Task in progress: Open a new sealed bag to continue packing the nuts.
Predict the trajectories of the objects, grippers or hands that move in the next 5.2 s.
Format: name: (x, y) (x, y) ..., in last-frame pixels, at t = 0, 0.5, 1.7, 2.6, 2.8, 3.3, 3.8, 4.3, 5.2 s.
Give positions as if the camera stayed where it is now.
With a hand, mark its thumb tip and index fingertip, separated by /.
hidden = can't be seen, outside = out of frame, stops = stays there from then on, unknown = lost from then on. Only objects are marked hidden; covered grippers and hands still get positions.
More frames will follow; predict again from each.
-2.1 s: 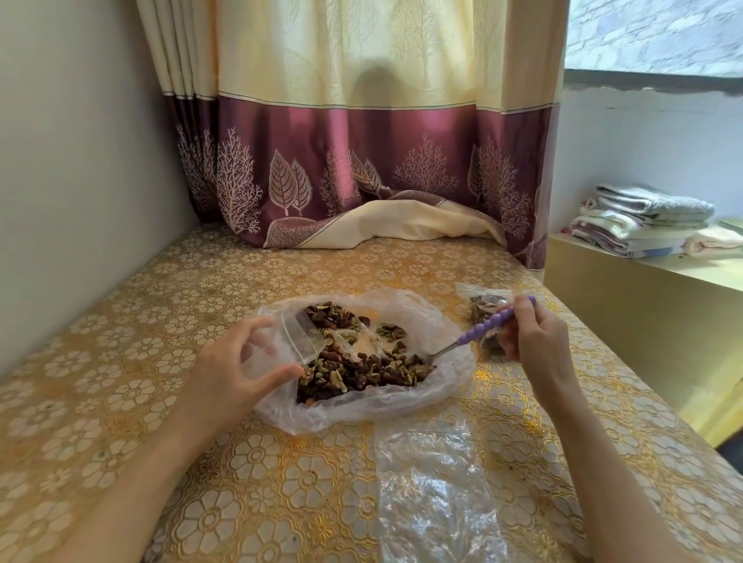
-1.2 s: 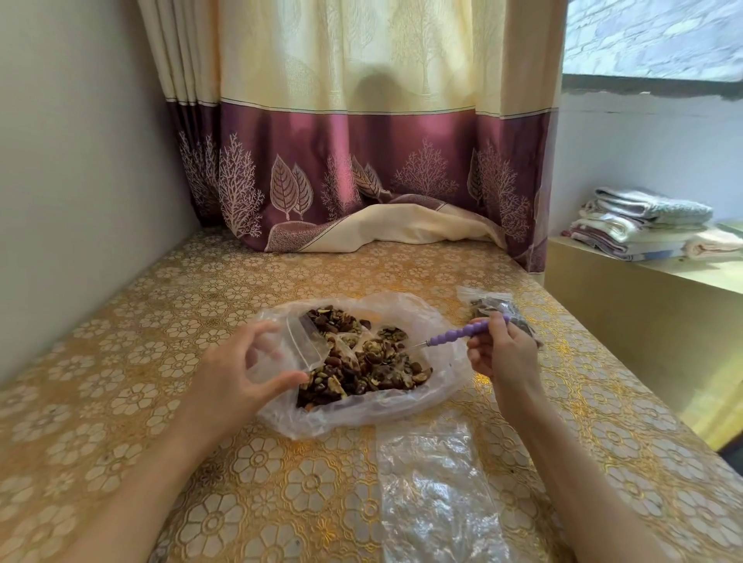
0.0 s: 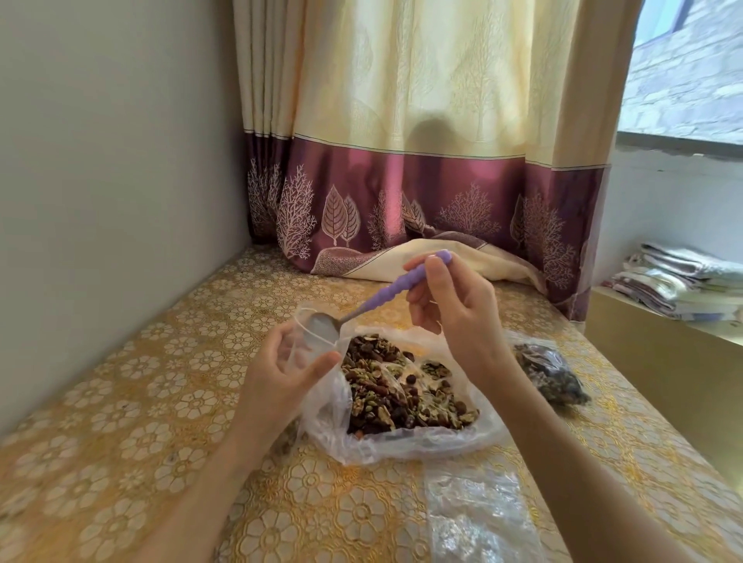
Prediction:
spoon with purple handle: (381, 298) (496, 353) (503, 379) (486, 363) (461, 321) (370, 291) (487, 326) (504, 366) (497, 400)
small clear zip bag: (303, 364) (312, 368) (326, 374) (333, 373) (334, 373) (308, 369) (317, 369) (324, 373) (326, 375)
left hand: (345, 365)/(314, 329) (351, 370)/(322, 341) (369, 380)/(333, 344) (370, 388)/(342, 345) (368, 387)/(342, 349) (348, 366)/(318, 324) (360, 372)/(331, 341) (364, 376)/(333, 344) (365, 373)/(336, 347)
right hand: (430, 256)/(406, 275) (550, 325)/(524, 338) (539, 335)/(522, 362) (544, 334)/(515, 352) (521, 291)/(493, 312) (406, 237)/(391, 268) (546, 290)/(517, 311) (545, 325)/(526, 346) (533, 358)/(515, 386)

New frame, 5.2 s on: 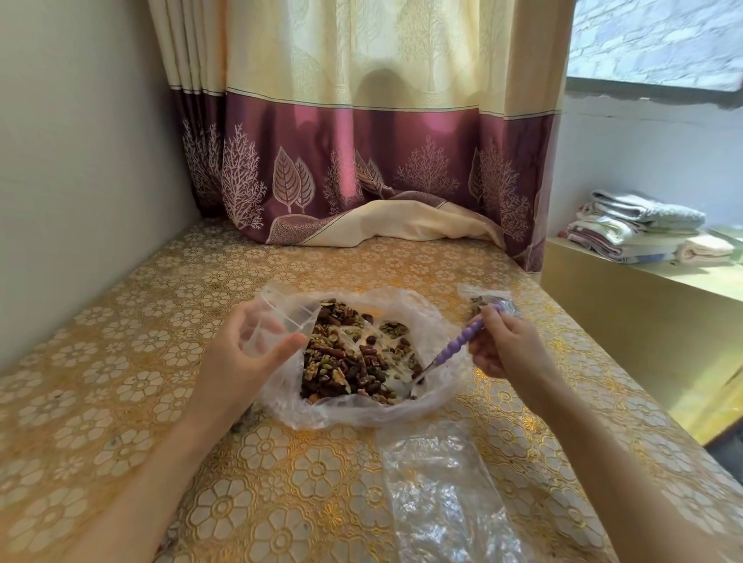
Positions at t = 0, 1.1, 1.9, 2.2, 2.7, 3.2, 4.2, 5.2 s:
spoon with purple handle: (449, 351) (453, 331) (303, 256) (349, 250) (458, 332) (430, 340) (372, 309) (446, 320)
small clear zip bag: (269, 341) (280, 341) (258, 341) (257, 341) (269, 338) (276, 340) (289, 348) (282, 341)
left hand: (304, 335)/(283, 313) (314, 343)/(292, 318) (303, 331)/(284, 309) (299, 327)/(279, 306) (302, 331)/(285, 322) (307, 337)/(286, 320) (328, 349)/(307, 320) (313, 334)/(292, 321)
right hand: (482, 307)/(465, 336) (507, 293)/(480, 319) (329, 192)/(322, 231) (401, 190)/(379, 225) (505, 282)/(482, 307) (473, 308)/(453, 332) (430, 273)/(400, 298) (501, 281)/(471, 306)

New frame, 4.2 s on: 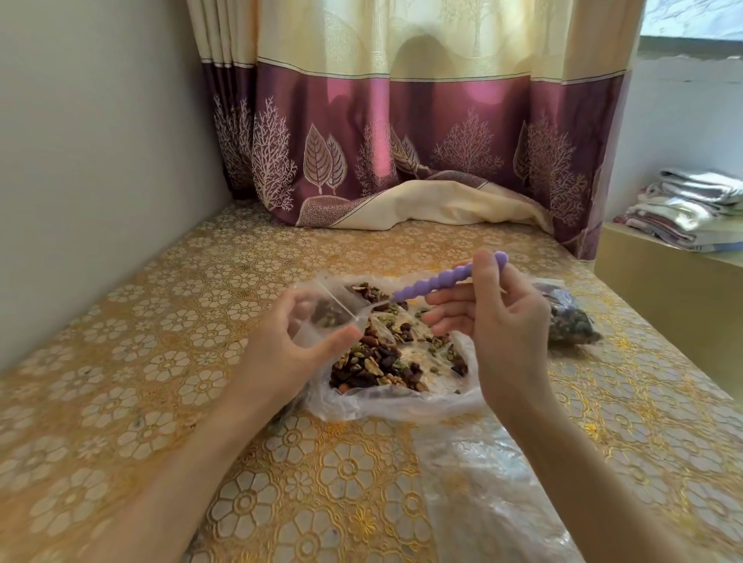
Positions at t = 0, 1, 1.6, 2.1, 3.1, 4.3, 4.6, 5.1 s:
spoon with purple handle: (413, 291) (496, 308) (486, 343) (476, 335) (461, 291) (465, 307) (460, 322) (449, 321)
small clear zip bag: (318, 333) (311, 325) (313, 325) (311, 324) (308, 326) (286, 327) stops
left hand: (362, 336)/(338, 303) (346, 318)/(322, 303) (345, 318)/(320, 308) (345, 318)/(322, 306) (346, 322)/(321, 313) (327, 298)/(303, 288) (328, 299)/(304, 291) (334, 301)/(317, 284)
right hand: (483, 251)/(446, 280) (567, 263)/(527, 293) (539, 285)/(511, 321) (536, 285)/(506, 316) (531, 261)/(496, 281) (526, 261)/(498, 289) (510, 271)/(487, 308) (497, 278)/(472, 308)

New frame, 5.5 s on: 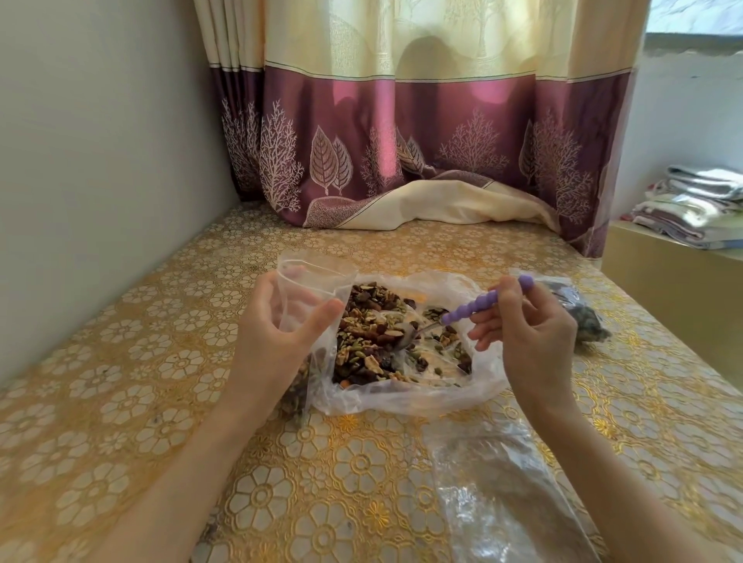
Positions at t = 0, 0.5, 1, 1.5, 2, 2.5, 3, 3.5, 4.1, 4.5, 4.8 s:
spoon with purple handle: (456, 315) (438, 322) (453, 307) (413, 251) (376, 255) (463, 318) (452, 324) (441, 321) (437, 311) (415, 310) (415, 310)
small clear zip bag: (305, 325) (304, 327) (288, 319) (296, 322) (285, 323) stops
left hand: (352, 296)/(330, 282) (346, 299)/(327, 282) (332, 299)/(297, 272) (338, 306)/(310, 303) (332, 301)/(304, 291) (333, 303)/(301, 290) (330, 304)/(298, 294) (332, 302)/(301, 283) (333, 303)/(300, 278) (336, 303)/(304, 287) (332, 302)/(302, 280)
right hand: (506, 277)/(481, 303) (487, 292)/(459, 317) (513, 279)/(486, 301) (486, 214)/(449, 242) (444, 228)/(415, 240) (519, 279)/(494, 303) (506, 281)/(480, 311) (487, 282)/(460, 311) (477, 281)/(456, 304) (460, 286)/(430, 311) (460, 287)/(435, 309)

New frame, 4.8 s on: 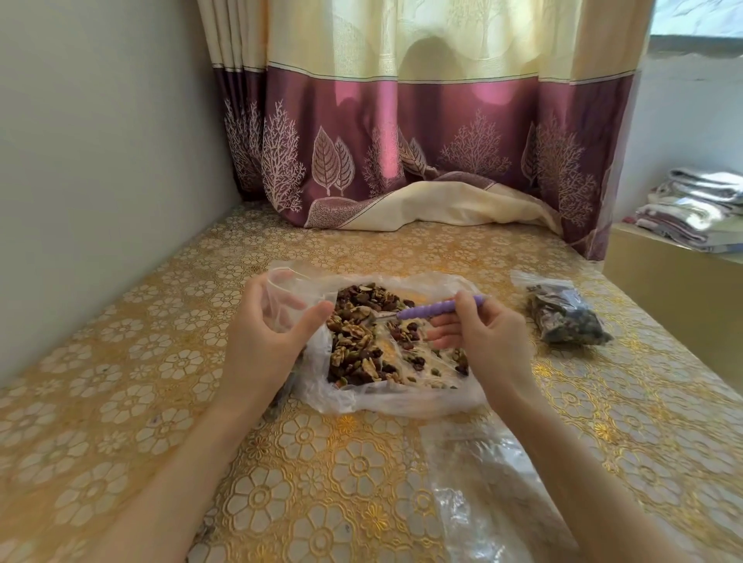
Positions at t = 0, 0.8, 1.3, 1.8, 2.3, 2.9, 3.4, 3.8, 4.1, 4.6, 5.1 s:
spoon with purple handle: (416, 312) (444, 314) (435, 256) (363, 250) (461, 291) (437, 319) (432, 320) (429, 323) (418, 338) (445, 318) (407, 234)
small clear zip bag: (287, 324) (287, 325) (296, 323) (283, 325) (267, 321) (277, 321) (278, 322) (279, 322) (281, 324) (286, 323) (290, 323)
left hand: (332, 303)/(302, 281) (332, 303)/(303, 291) (338, 313)/(307, 278) (330, 304)/(302, 282) (311, 291)/(281, 274) (319, 295)/(291, 275) (321, 296)/(291, 275) (321, 297)/(291, 270) (323, 296)/(293, 272) (328, 303)/(296, 280) (327, 305)/(299, 301)
right hand: (460, 289)/(435, 311) (502, 280)/(477, 304) (513, 225)/(478, 252) (431, 213)/(401, 232) (523, 248)/(493, 278) (492, 285)/(466, 303) (483, 289)/(458, 305) (479, 288)/(457, 309) (468, 297)/(444, 326) (507, 284)/(479, 307) (479, 196)/(443, 225)

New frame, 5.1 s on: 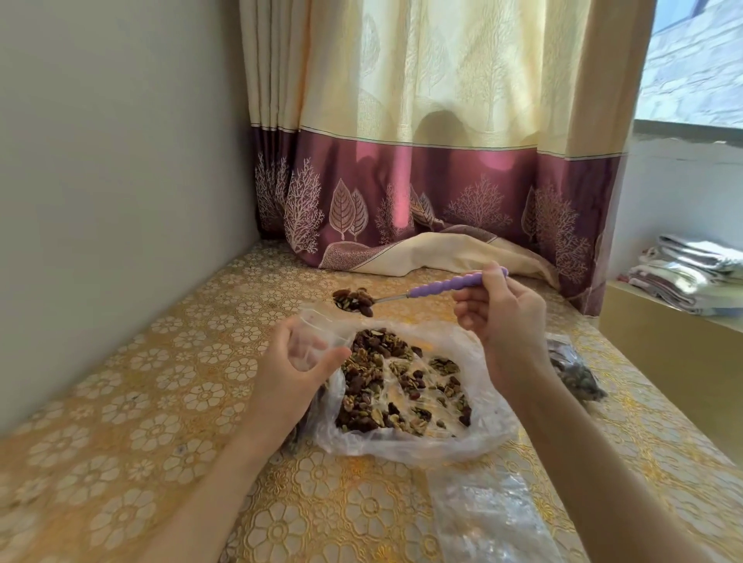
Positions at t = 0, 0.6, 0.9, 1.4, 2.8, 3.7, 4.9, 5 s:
spoon with purple handle: (423, 290) (384, 298) (440, 304) (431, 349) (442, 340) (362, 305) (482, 384) (479, 387)
left hand: (348, 349)/(321, 344) (344, 344)/(317, 329) (342, 344)/(318, 338) (342, 344)/(319, 339) (347, 347)/(320, 339) (340, 343)/(313, 321) (345, 346)/(322, 341) (345, 345)/(323, 341)
right hand: (486, 262)/(455, 286) (445, 274)/(419, 284) (496, 288)/(469, 303) (464, 328)/(450, 342) (504, 318)/(477, 336) (414, 271)/(391, 284) (530, 337)/(510, 361) (528, 338)/(507, 364)

